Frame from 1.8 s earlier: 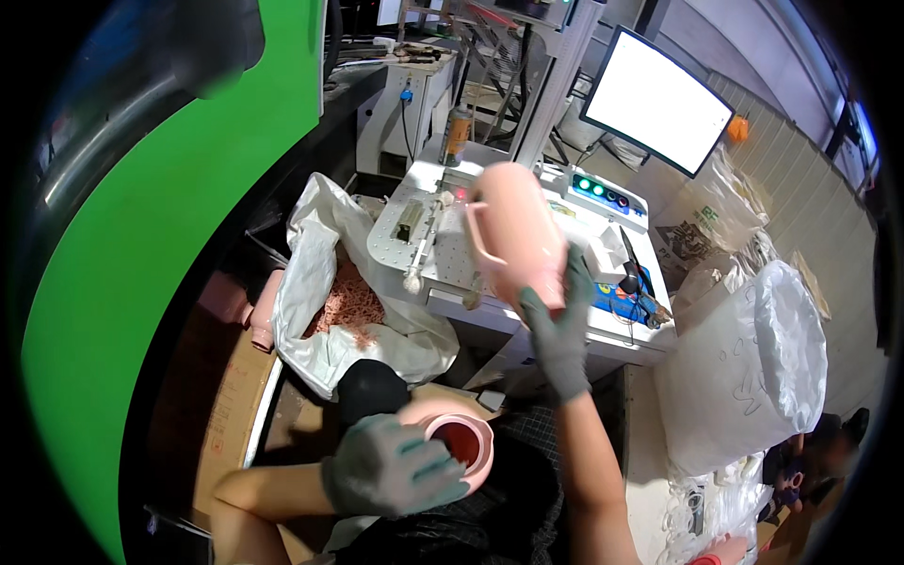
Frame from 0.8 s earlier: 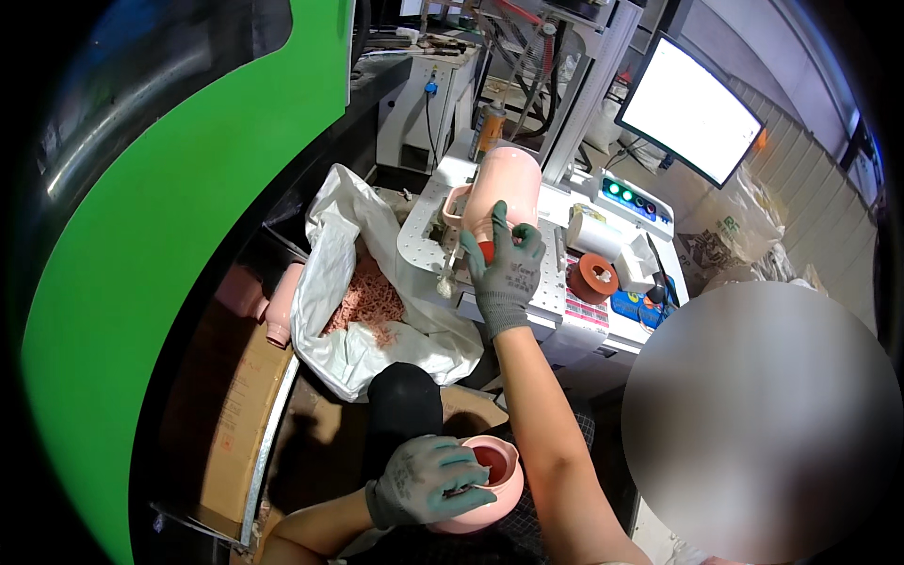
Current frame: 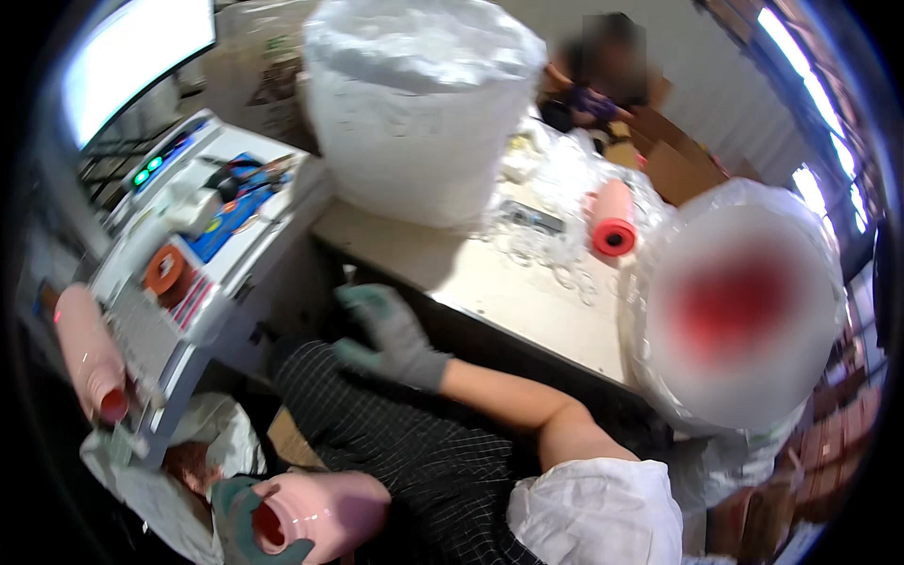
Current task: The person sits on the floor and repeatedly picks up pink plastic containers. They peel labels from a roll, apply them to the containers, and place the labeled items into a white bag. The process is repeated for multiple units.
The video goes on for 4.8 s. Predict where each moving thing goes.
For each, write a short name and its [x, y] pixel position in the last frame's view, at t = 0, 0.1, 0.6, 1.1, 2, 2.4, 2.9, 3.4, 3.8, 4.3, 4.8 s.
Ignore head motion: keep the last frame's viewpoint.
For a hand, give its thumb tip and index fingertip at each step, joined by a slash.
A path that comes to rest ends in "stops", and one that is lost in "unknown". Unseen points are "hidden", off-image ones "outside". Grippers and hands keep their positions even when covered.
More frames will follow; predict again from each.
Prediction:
pink plastic jug: [322, 514] [315, 507] [324, 484] [263, 476] [330, 448] [329, 443] [532, 220] [562, 149] stops
red round base cap: hidden hidden hidden [405, 360] [373, 379] [385, 365] [489, 298] [544, 160] stops
left hand: [311, 545]/[262, 484] [294, 527]/[254, 479] [302, 483]/[254, 435] [192, 495]/[173, 475] [281, 499]/[292, 494] [256, 506]/[270, 497] [357, 476]/[248, 441] [312, 449]/[286, 431] [367, 423]/[348, 397] [309, 457]/[270, 449] outside
right hand: [342, 350]/[344, 291] [470, 286]/[495, 250] [647, 320]/[652, 315] [435, 335]/[425, 329] [376, 414]/[349, 373] [389, 387]/[368, 363] [557, 249]/[530, 227] [645, 256]/[686, 277] [636, 344]/[649, 338] [540, 277]/[549, 260] [335, 429]/[324, 421]

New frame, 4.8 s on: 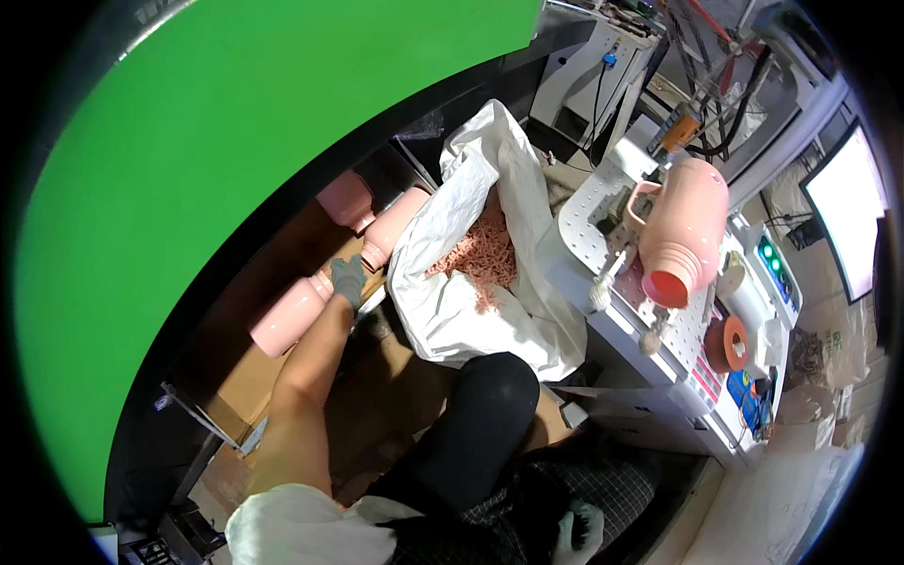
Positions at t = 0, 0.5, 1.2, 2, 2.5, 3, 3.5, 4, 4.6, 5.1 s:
pink plastic jug: [394, 226] [367, 238] [580, 482] [536, 522] [531, 516] [533, 511] [553, 481] outside outside [545, 560]
left hand: [366, 263]/[357, 257] [342, 285]/[344, 278] [489, 538]/[499, 542] [611, 427]/[652, 410] [608, 383]/[641, 358] [561, 444]/[597, 431] [567, 474]/[609, 435] outside/[619, 539] outside/[597, 555] outside/[556, 542]
right hand: [567, 514]/[577, 505] [557, 500]/[563, 493] [645, 472]/[612, 434] [532, 513]/[610, 485] [499, 518]/[597, 486] [522, 508]/[600, 485] [617, 467]/[584, 440] [605, 548]/[608, 543] outside [590, 427]/[627, 409]

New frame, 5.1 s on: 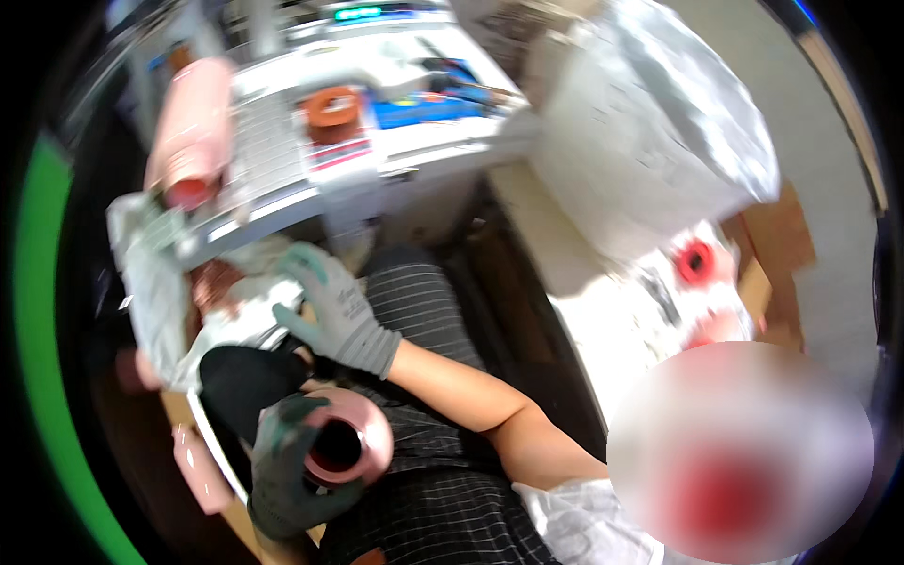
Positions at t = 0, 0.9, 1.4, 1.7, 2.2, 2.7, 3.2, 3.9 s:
pink plastic jug: [346, 438] [386, 381] [390, 392] [378, 398] [377, 388] [385, 415] [394, 388] [402, 383]
label roll with trailing strip: [346, 172] [346, 172] [346, 172] [346, 172] [346, 172] [346, 172] [341, 191] [362, 188]
white sealing ring: hidden hidden [387, 383] [380, 408] [370, 366] hidden hidden hidden
left hand: [365, 478]/[328, 419] [392, 386]/[353, 292] [403, 412]/[384, 393] [396, 424]/[380, 391] [376, 404]/[362, 378] [384, 372]/[388, 351] [352, 236]/[345, 234] [401, 269]/[391, 253]
right hand: [283, 310]/[287, 268] [625, 294]/[629, 299] [393, 356]/[400, 302] [394, 437]/[388, 387] [378, 429]/[380, 394] [393, 416]/[403, 394] [433, 391]/[429, 351] [412, 275]/[396, 259]

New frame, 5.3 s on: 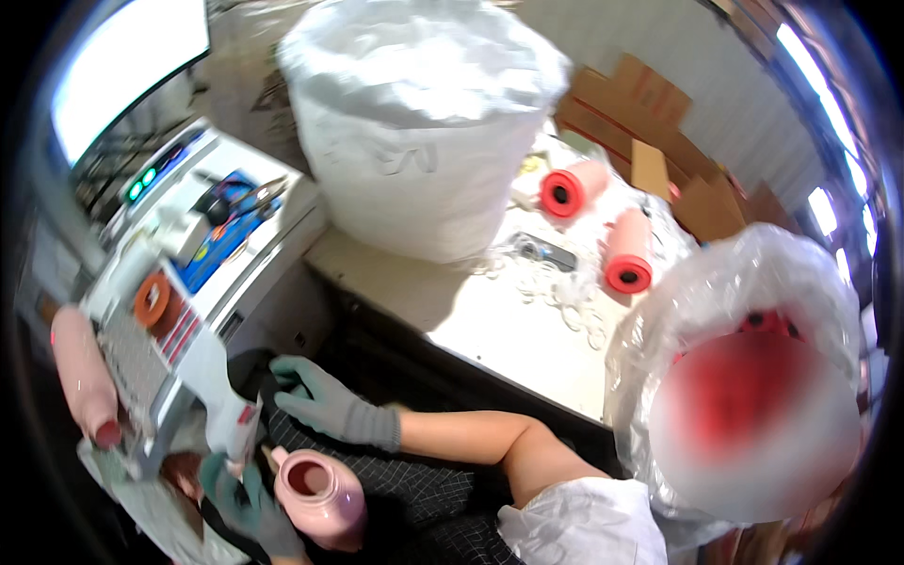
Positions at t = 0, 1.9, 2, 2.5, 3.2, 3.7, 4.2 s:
pink plastic jug: [85, 373] [72, 396] [73, 393] outside outside [327, 500] [338, 492]
pink plastic jug: [321, 497] [240, 371] [233, 358] [77, 375] [79, 367] [81, 379] [81, 379]
left hand: [247, 463]/[238, 455] [142, 455]/[124, 434] [134, 448]/[121, 430] [294, 560]/[275, 560] outside/[229, 518] [233, 485]/[229, 464] [234, 467]/[225, 441]
right hand: [282, 396]/[277, 371] [348, 412]/[337, 322] [337, 400]/[329, 311] [124, 422]/[78, 385] [137, 456]/[99, 416] [692, 357]/[697, 354] [669, 352]/[681, 356]

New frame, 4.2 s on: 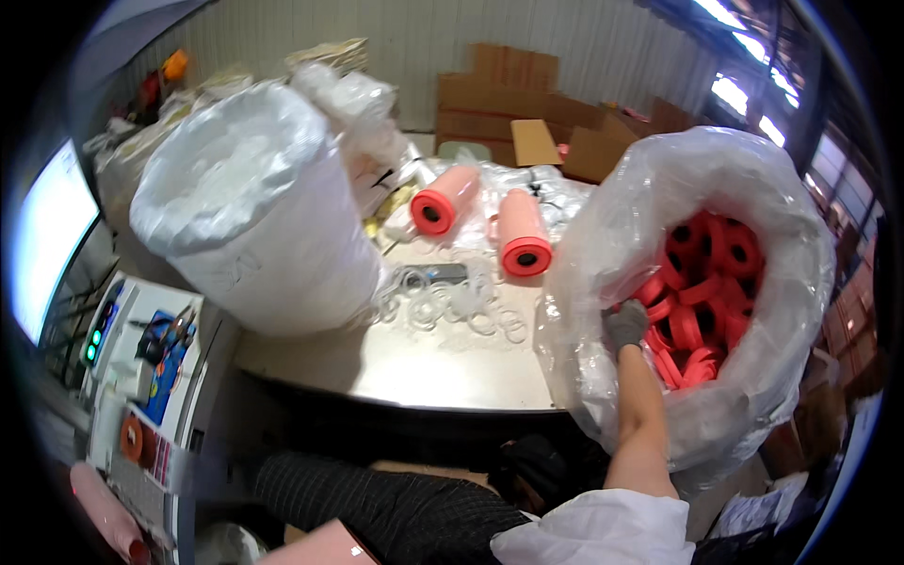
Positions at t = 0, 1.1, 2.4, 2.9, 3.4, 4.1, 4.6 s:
pink plastic jug: [322, 548] [228, 560] hidden hidden [367, 333] stops
pink plastic jug: outside outside outside hidden [243, 562] [278, 550] outside
red round base cap: [636, 299] [177, 543] hidden hidden [389, 354] stops
left hand: [244, 551]/[230, 533] outside/[286, 561] outside outside outside outside/[232, 564] [344, 552]/[265, 518]
right hand: [611, 307]/[628, 304] [323, 519]/[287, 480] [324, 426]/[310, 432] [270, 522]/[265, 530] [229, 511]/[211, 487] outside [325, 552]/[307, 545]

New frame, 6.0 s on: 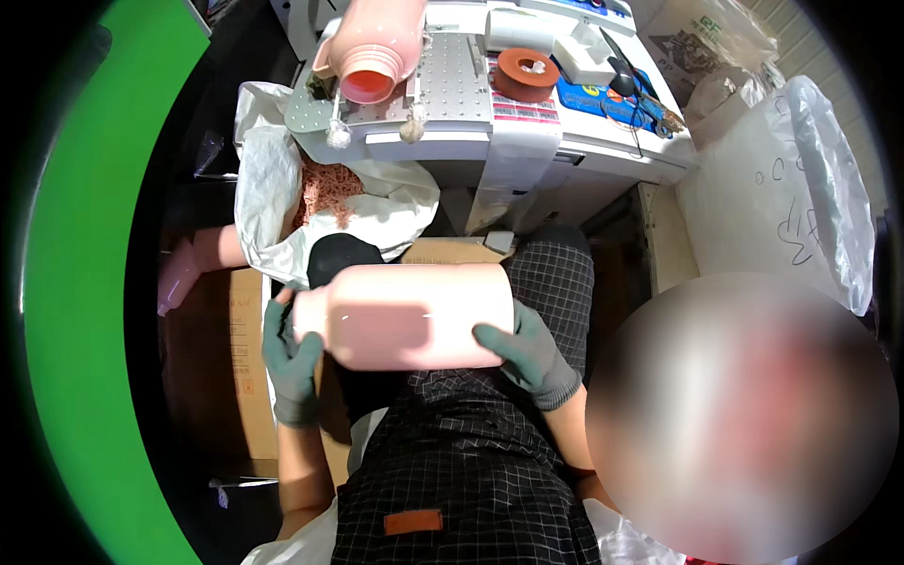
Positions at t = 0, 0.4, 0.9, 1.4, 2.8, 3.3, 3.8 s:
pink plastic jug: [410, 316] [404, 343] [396, 355] [454, 312] [538, 351] [488, 334] [501, 352]
left hand: [303, 336]/[278, 295] [444, 298]/[442, 264] [463, 290]/[456, 276] [344, 310]/[293, 253] [509, 354]/[525, 296] [478, 351]/[479, 334] [478, 325]/[483, 300]
right hand: [472, 333]/[463, 307] [445, 391]/[448, 347] [433, 401]/[428, 372] [530, 336]/[503, 297] [544, 326]/[550, 304] [477, 390]/[492, 357] [465, 368]/[481, 348]

